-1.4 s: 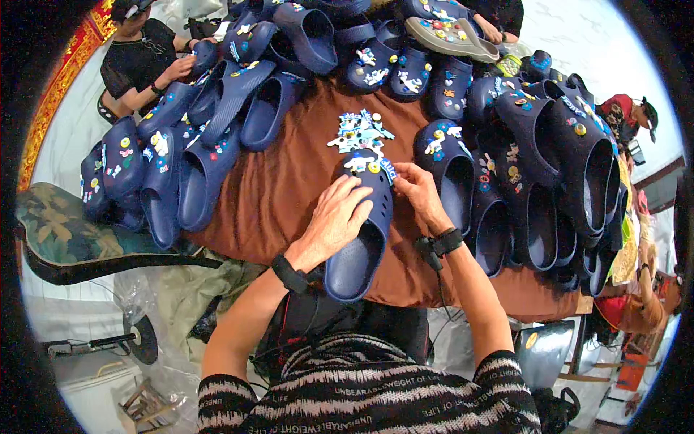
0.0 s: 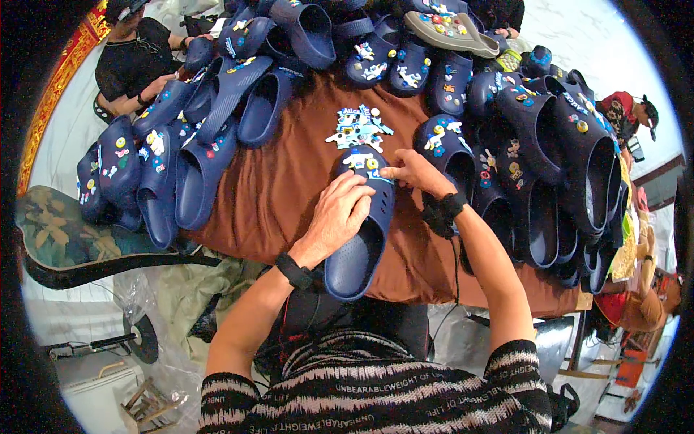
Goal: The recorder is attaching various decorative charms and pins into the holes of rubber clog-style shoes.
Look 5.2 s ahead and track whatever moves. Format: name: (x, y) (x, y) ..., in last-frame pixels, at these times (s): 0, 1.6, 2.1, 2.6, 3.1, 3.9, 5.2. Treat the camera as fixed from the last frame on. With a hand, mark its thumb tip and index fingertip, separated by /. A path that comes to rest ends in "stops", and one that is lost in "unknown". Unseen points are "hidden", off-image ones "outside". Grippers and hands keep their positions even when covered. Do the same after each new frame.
round cream charm: (375, 113) (376, 116) (394, 182) (386, 194) stops
right hand: (377, 173)/(393, 172) (380, 116)/(377, 115) (399, 187)/(401, 185) (391, 201)/(390, 195) (390, 203)/(386, 197) (368, 119)/(361, 115) (391, 171)/(392, 173)

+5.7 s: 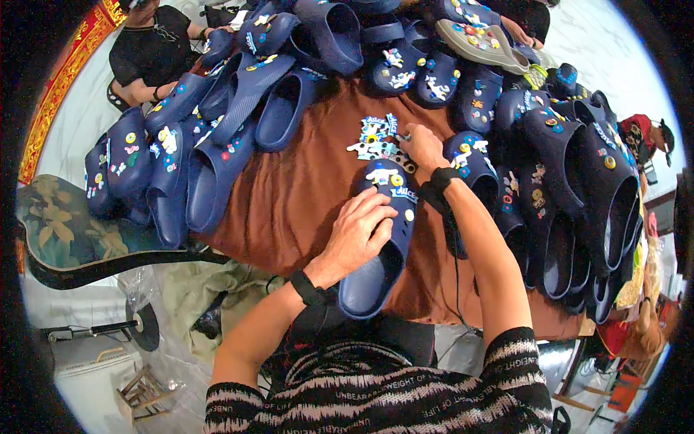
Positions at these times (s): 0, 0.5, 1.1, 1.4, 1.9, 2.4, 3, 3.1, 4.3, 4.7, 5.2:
yellow and black charm: (371, 139) (371, 139) (371, 139) (371, 139) (376, 133) (403, 148) (412, 226) (412, 226) (406, 224) stops
small round pale charm: (401, 138) (406, 152) (412, 169) stops
right hand: (404, 144)/(403, 136) (379, 139)/(377, 134) (398, 133)/(396, 122) (377, 135)/(369, 130) (378, 141)/(379, 135) (405, 150)/(401, 146) (412, 234)/(415, 231) (412, 234)/(416, 230) (417, 222)/(410, 215) (415, 170)/(414, 161) (412, 168)/(411, 168)

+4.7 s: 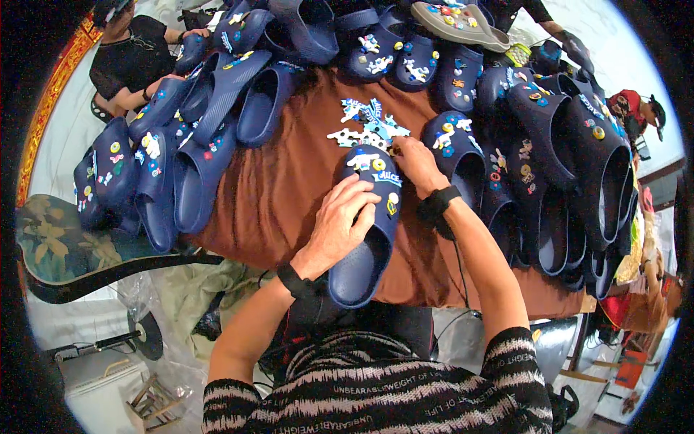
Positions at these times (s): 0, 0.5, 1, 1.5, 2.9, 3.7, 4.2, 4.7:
small round pale charm: (393, 151) (392, 154) (387, 140) (389, 135) (388, 215) (389, 214) (388, 216) (392, 222)
right hand: (395, 153)/(394, 144) (392, 152)/(391, 152) (382, 142)/(387, 137) (392, 133)/(388, 138) (389, 211)/(393, 216) (394, 219)/(390, 208) (387, 216)/(396, 220) (389, 200)/(399, 223)

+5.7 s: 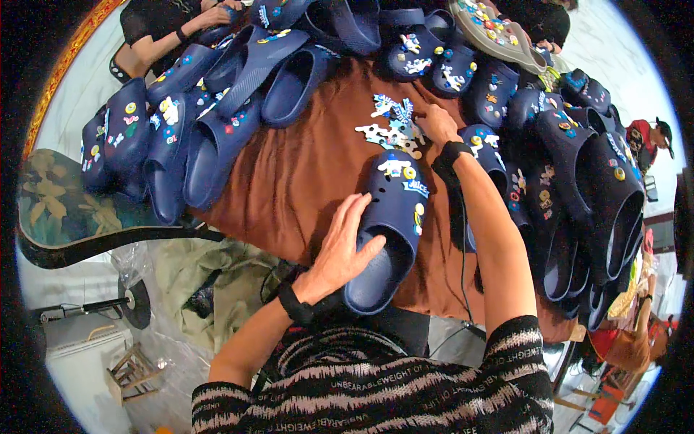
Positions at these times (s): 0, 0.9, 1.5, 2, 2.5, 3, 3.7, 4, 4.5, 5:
round yellow and white charm: hidden (403, 170) (379, 168) (386, 174) stops
right hand: (417, 120)/(419, 113) (406, 176)/(406, 167) (389, 177)/(385, 178) (398, 186)/(388, 182) (399, 180)/(392, 171) (397, 185)/(389, 177) (400, 189)/(387, 183) (399, 190)/(385, 181) (404, 139)/(399, 131) (393, 141)/(392, 133)

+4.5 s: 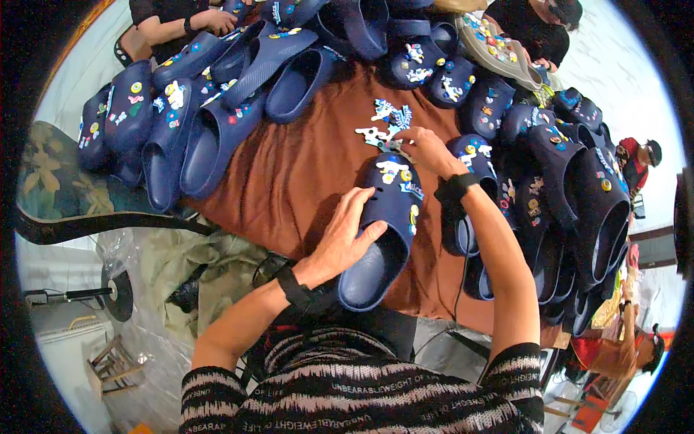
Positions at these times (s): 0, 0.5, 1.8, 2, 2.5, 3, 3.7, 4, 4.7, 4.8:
small blue lettering charm: hidden hidden (379, 145) (379, 145) (374, 143) (388, 154) (369, 196) (373, 201) (383, 200) (383, 200)
left hand: (383, 226)/(370, 190) (374, 222)/(366, 188) (370, 227)/(368, 192) (369, 226)/(366, 192) (367, 227)/(367, 191) (369, 225)/(365, 189) (369, 224)/(363, 185) (367, 226)/(368, 194) stops
right hand: (403, 144)/(399, 136) (393, 145)/(392, 138) (405, 126)/(408, 123) (407, 143)/(411, 137) (383, 150)/(386, 142) (399, 158)/(402, 151) (390, 202)/(375, 195) (395, 208)/(378, 203) (417, 140)/(414, 129) (416, 140)/(414, 128)

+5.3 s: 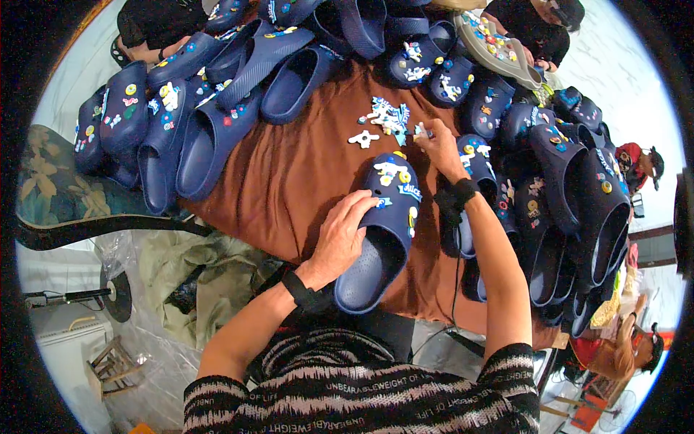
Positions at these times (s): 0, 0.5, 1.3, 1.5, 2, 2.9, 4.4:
white cartoon dog charm: (421, 132) (387, 177) (384, 184) (380, 183) (388, 187) (368, 192) (376, 189)
left hand: (358, 228)/(373, 199) (357, 227)/(376, 195) (356, 228)/(376, 200) (355, 228)/(375, 201) (355, 228)/(376, 199) (356, 227)/(375, 202) (359, 225)/(368, 182)
right hand: (415, 139)/(424, 129) (391, 172)/(388, 171) (389, 178)/(387, 170) (388, 185)/(384, 169) (395, 186)/(397, 174) (375, 190)/(388, 199) (389, 194)/(385, 189)

